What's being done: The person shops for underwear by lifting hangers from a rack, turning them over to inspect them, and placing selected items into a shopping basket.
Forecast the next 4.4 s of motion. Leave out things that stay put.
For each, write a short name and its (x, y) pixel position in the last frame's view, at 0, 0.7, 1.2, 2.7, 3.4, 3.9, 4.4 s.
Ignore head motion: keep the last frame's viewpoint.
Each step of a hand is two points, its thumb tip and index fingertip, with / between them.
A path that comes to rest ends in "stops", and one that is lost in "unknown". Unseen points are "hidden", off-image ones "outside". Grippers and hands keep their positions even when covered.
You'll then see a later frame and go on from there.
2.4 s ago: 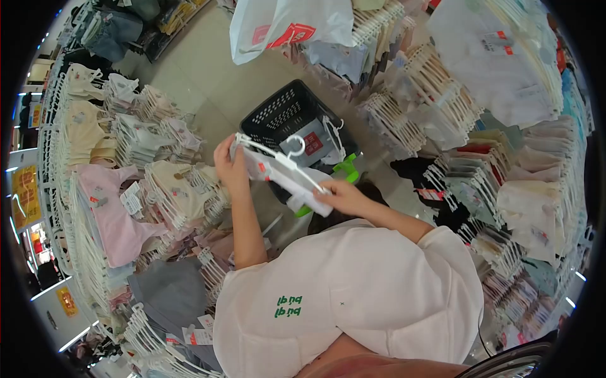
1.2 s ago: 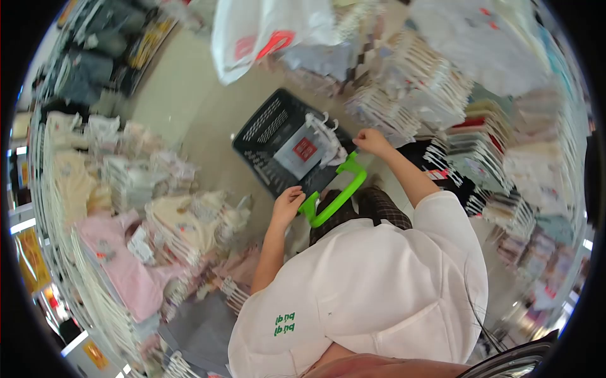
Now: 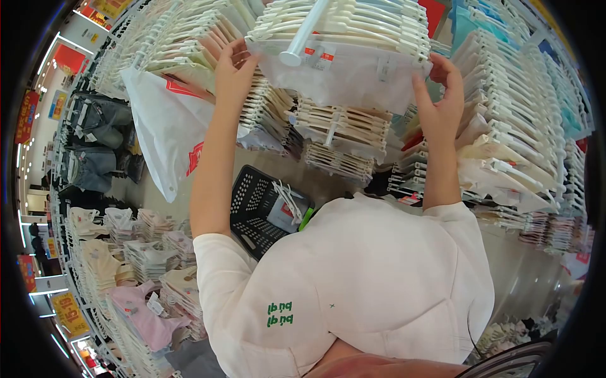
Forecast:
pale lavender underwear on hanger: (339, 74) (350, 83) (342, 121) (257, 276) (247, 274) (261, 255) (261, 240)
left hand: (259, 56)/(245, 40) (258, 54)/(253, 46) (239, 85)/(233, 74) (206, 297)/(211, 289) (200, 276)/(206, 273) (223, 262)/(228, 261) (249, 271)/(248, 266)
right hand: (418, 76)/(433, 57) (428, 69)/(427, 56) (470, 126)/(457, 101) (280, 250)/(283, 245) (259, 274)/(257, 269) (267, 251)/(269, 246) (261, 234)/(261, 229)

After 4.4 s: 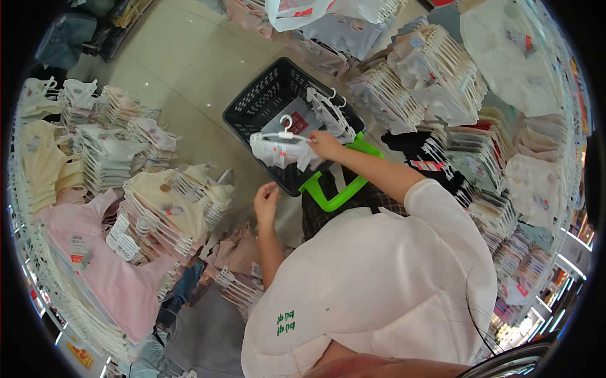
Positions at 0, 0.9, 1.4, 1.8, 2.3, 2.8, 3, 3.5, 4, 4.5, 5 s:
black shopping basket with green handle: (294, 121) (294, 121) (299, 125) (302, 130) (329, 126) (342, 122) (357, 129) (397, 133) (515, 157) stops
pale lavender underwear on hanger: (283, 151) (322, 118) (330, 107) (330, 107) (330, 107) (330, 107) (330, 107) hidden hidden hidden hidden
pale peach underwear on hanger: (532, 189) (532, 189) (532, 189) (532, 189) (532, 189) (532, 189) (532, 189) (532, 189) (532, 191) (542, 200) (540, 229)
left hand: (277, 190)/(275, 183) (295, 204)/(294, 200) (344, 178)/(340, 188) (355, 169)/(355, 188) (381, 163)/(374, 174) (370, 164)/(364, 166) (381, 162)/(371, 162) (430, 137)/(428, 123) (530, 152)/(536, 145) (557, 182)/(561, 177) (547, 210)/(553, 208)
right hand: (309, 143)/(310, 138) (332, 117)/(330, 114) (358, 169)/(364, 169) (364, 160)/(368, 158) (391, 153)/(391, 150) (449, 178)/(450, 175) (471, 195)/(471, 193) (491, 195)/(491, 198) (535, 218)/(533, 219) (547, 227)/(554, 229) (537, 249)/(547, 249)

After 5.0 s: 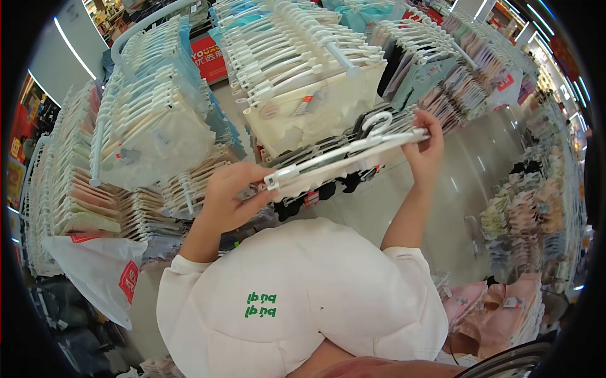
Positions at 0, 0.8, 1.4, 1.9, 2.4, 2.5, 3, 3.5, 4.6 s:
pale peach underwear on hanger: (346, 163) (358, 196) (355, 179) (357, 174) (349, 179) (350, 179) (345, 172) (311, 191) (238, 377)
pale yellow underwear on hanger: (317, 112) (327, 112) (333, 118) (347, 128) (362, 146) (360, 146) (345, 155) (307, 180) (229, 368)
left hand: (273, 191)/(272, 174) (272, 112)/(264, 97) (274, 111)/(271, 93) (285, 117)/(288, 110) (288, 140)/(304, 144) (284, 136)/(304, 142) (303, 181)/(295, 166) (275, 214)/(264, 204) outside
right hand: (408, 142)/(416, 115) (420, 177)/(426, 172) (420, 163)/(424, 157) (420, 159)/(423, 151) (434, 161)/(456, 138) (432, 163)/(448, 136) (409, 157)/(415, 128) (364, 161)/(360, 144) (206, 341)/(211, 341)

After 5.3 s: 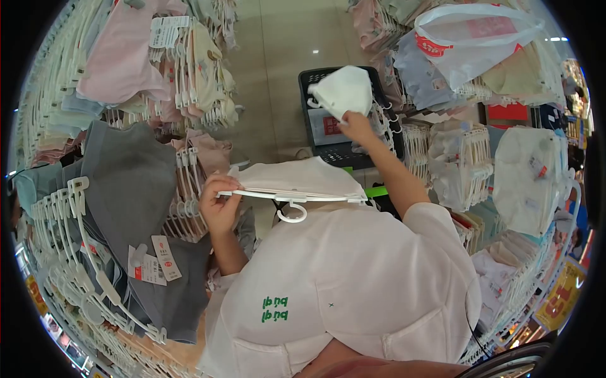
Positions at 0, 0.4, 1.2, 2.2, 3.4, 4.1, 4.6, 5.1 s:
pale peach underwear on hanger: (295, 182) (296, 192) (300, 183) (314, 132) (329, 133) (332, 132) hidden hidden
pale yellow underwear on hanger: (343, 93) (319, 132) (321, 132) (327, 118) stops
left hand: (242, 189)/(233, 188) (248, 192)/(241, 190) (257, 181)/(253, 176) (294, 117)/(292, 107) (280, 167)/(278, 167) (314, 152)/(315, 151) (447, 219)/(452, 218) (507, 282)/(516, 274)
right hand: (339, 125)/(345, 120) (330, 145)/(332, 142) (325, 147)/(327, 145) (370, 150)/(359, 138) (321, 135)/(323, 131) (333, 148)/(329, 141) (462, 278)/(464, 272) (484, 325)/(489, 333)

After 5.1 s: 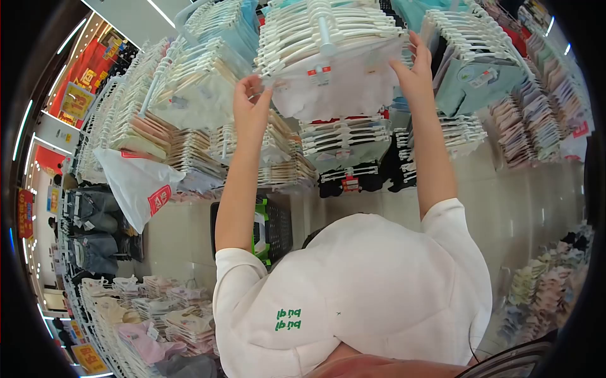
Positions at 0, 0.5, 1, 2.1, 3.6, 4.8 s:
pale pink underwear on hanger: (333, 87) (336, 82) (338, 82) (268, 220) (217, 220) (249, 248)
left hand: (270, 88)/(257, 77) (270, 84)/(263, 81) (265, 87)/(259, 85) (230, 264)/(225, 261) (235, 286)/(239, 285) (240, 267)/(239, 268)
right hand: (392, 60)/(411, 34) (397, 57)/(407, 35) (399, 48)/(411, 34) (244, 180)/(247, 192) (217, 238)/(212, 240) (241, 250)/(240, 252)

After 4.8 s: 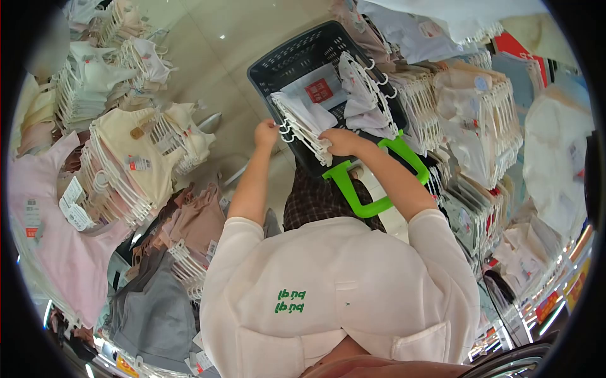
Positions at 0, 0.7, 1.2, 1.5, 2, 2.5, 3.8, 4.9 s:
pale peach underwear on hanger: (519, 260) (519, 260) (519, 260) (520, 260) (520, 259) (515, 276) (343, 98) (306, 114)
left hand: (278, 126)/(272, 122) (391, 192)/(386, 183) (415, 212)/(407, 198) (481, 328)/(494, 316) (458, 375)/(463, 376) outside (256, 144)/(240, 137) (277, 122)/(274, 118)
right hand: (331, 148)/(321, 139) (434, 238)/(440, 227) (509, 310)/(514, 313) (522, 302)/(524, 305) (524, 299)/(526, 300) (513, 316)/(515, 317) (383, 133)/(380, 116) (310, 139)/(307, 129)

